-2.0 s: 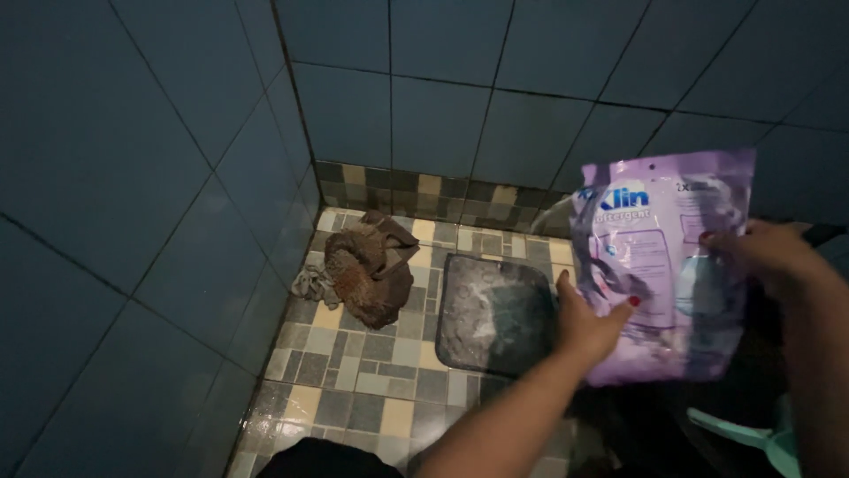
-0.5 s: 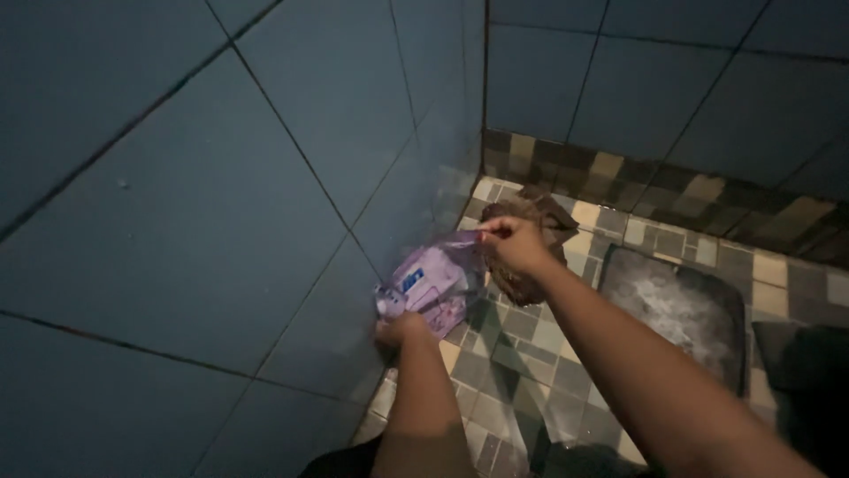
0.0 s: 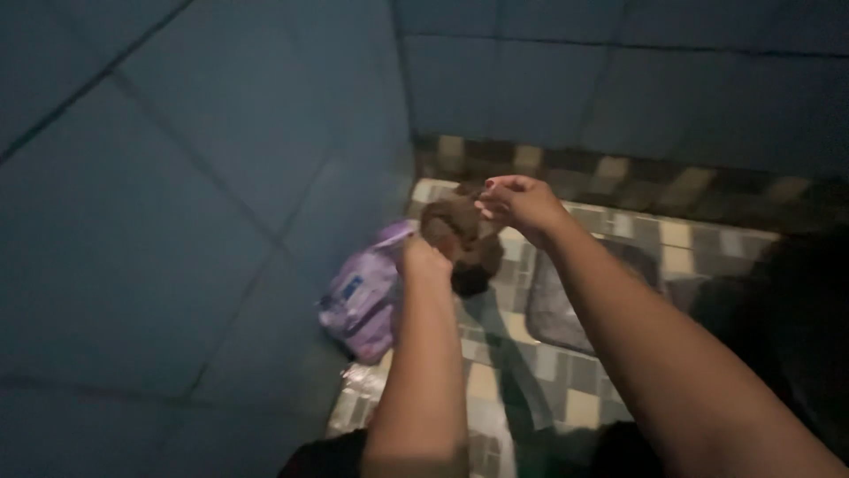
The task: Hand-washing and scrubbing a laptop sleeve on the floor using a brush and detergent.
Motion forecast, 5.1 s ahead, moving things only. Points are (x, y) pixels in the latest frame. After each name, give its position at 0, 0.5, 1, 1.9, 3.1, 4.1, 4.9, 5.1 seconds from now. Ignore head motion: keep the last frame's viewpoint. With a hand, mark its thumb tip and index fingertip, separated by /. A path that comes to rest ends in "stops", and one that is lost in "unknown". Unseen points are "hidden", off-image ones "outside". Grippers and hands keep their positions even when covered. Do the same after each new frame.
gray laptop sleeve: (584, 297) (584, 297) (584, 297) (618, 260) (594, 262) (586, 268) (589, 261) (591, 252)
blue scrub brush: hidden hidden hidden (671, 288) (648, 254) (619, 295) (602, 285) (633, 267)
left hand: (407, 230)/(410, 227) (543, 173)/(543, 162) (585, 229)/(583, 230) (561, 295)/(570, 274) (557, 316)/(556, 284) (555, 331)/(533, 292) (555, 317)/(534, 280) (562, 318)/(536, 276)
right hand: (493, 190)/(489, 185) (688, 195)/(673, 197) (644, 294)/(654, 289) (650, 307)/(663, 317) (651, 269)/(654, 267) (628, 322)/(624, 292) (618, 307)/(611, 283) (618, 306)/(607, 280)

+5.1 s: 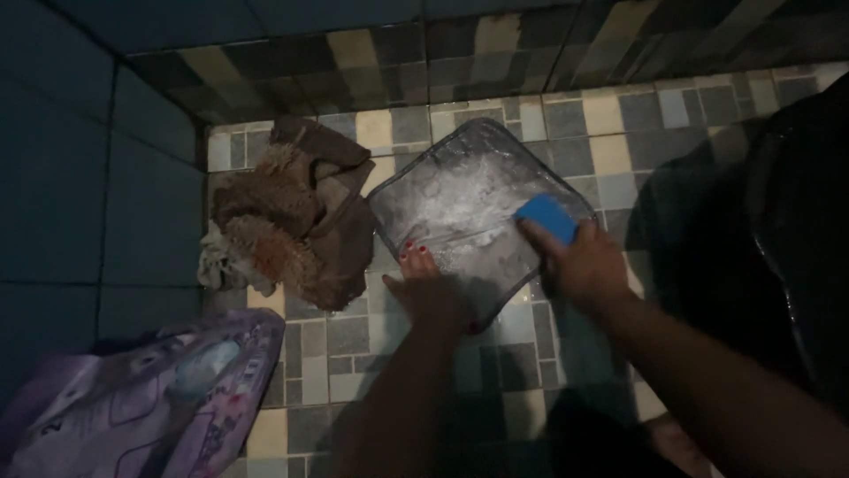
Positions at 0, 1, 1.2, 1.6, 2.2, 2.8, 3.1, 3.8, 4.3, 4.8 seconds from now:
gray laptop sleeve: (480, 223) (473, 242) (468, 244) (465, 249) (484, 236) (479, 235) (479, 237) (474, 231) (477, 223) (474, 232)
blue scrub brush: (548, 220) (477, 297) (548, 223) (536, 266) (560, 279) (599, 261) (577, 264) (554, 260) (473, 232) (518, 278)
left hand: (466, 310)/(421, 254) (457, 318)/(417, 266) (454, 323)/(415, 270) (462, 343)/(425, 289) (471, 367)/(482, 334) (470, 366)/(474, 333) (475, 364)/(475, 333) (471, 360)/(474, 332) (454, 295)/(443, 265) (470, 340)/(469, 323)
right hand: (535, 288)/(514, 246) (495, 294)/(499, 297) (528, 274)/(517, 236) (553, 310)/(522, 273) (558, 322)/(544, 278) (569, 317)/(561, 274) (563, 326)/(537, 287) (543, 314)/(518, 275) (492, 270)/(451, 241) (530, 319)/(503, 282)

